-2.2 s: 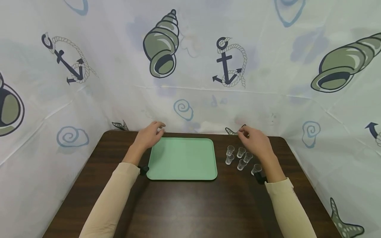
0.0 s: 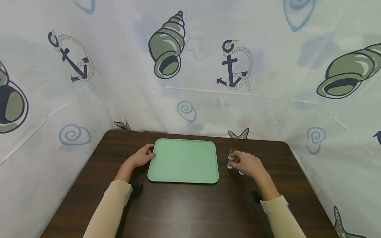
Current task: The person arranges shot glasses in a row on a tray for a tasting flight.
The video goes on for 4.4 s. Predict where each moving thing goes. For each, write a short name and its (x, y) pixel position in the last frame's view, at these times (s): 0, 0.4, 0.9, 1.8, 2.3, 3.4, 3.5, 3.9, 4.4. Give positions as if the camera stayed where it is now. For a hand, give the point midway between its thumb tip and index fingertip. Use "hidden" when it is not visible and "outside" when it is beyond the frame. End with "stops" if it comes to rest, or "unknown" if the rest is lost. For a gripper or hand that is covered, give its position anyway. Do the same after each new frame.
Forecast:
clear shot glass: (231, 163) (230, 162) (229, 162) (227, 158) (221, 153) (195, 144) (192, 145) (182, 146) (173, 149)
right hand: (225, 161) (224, 161) (224, 160) (221, 156) (215, 151) (187, 144) (184, 144) (174, 146) (166, 149)

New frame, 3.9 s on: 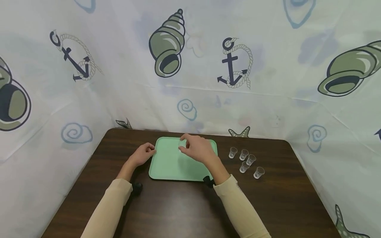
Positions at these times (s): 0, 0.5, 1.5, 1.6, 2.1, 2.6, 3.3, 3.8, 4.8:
clear shot glass: (182, 145) (174, 147) (167, 152) (167, 153) stops
right hand: (175, 145) (166, 147) (160, 151) (160, 151) (164, 149) (172, 146) (195, 146) (216, 145) (225, 150)

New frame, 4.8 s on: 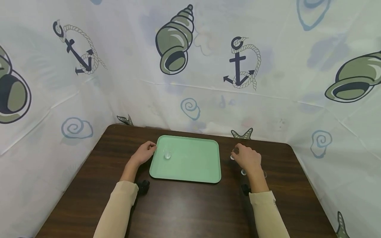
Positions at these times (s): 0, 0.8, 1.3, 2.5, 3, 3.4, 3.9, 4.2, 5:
clear shot glass: (234, 154) (234, 153) (233, 153) (228, 150) (223, 148) (219, 147) (214, 148) (210, 149) (197, 151)
right hand: (228, 151) (227, 150) (227, 150) (222, 146) (217, 144) (213, 143) (208, 145) (205, 145) (191, 147)

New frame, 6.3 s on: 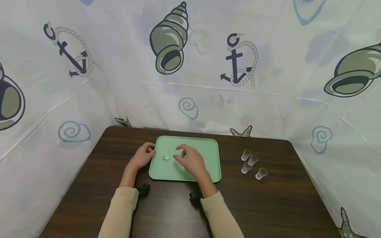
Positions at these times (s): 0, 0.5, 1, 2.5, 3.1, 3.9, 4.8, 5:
right hand: (170, 152) (169, 151) (168, 151) (189, 154) (214, 154) (235, 155) (242, 161) (241, 163)

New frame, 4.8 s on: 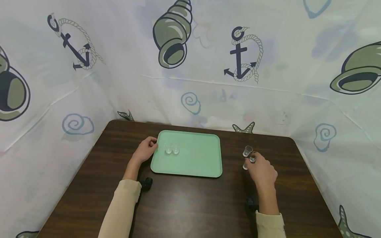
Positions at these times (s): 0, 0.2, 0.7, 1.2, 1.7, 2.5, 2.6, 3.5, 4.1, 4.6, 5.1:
clear shot glass: (247, 163) (246, 163) (245, 163) (244, 161) (241, 158) (231, 152) (230, 151) (215, 148) (204, 147) (198, 147) (193, 147)
right hand: (243, 158) (242, 159) (241, 159) (239, 157) (235, 154) (226, 148) (225, 147) (208, 144) (196, 143) (191, 144) (187, 144)

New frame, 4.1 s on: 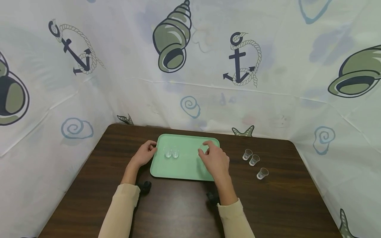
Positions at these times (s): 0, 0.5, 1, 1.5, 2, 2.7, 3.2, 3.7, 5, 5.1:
clear shot glass: (204, 151) (198, 151) (193, 150) (187, 151) (185, 152) stops
right hand: (196, 147) (191, 147) (186, 147) (180, 148) (178, 149) (176, 149) (176, 149) (183, 150) (204, 154) (206, 154)

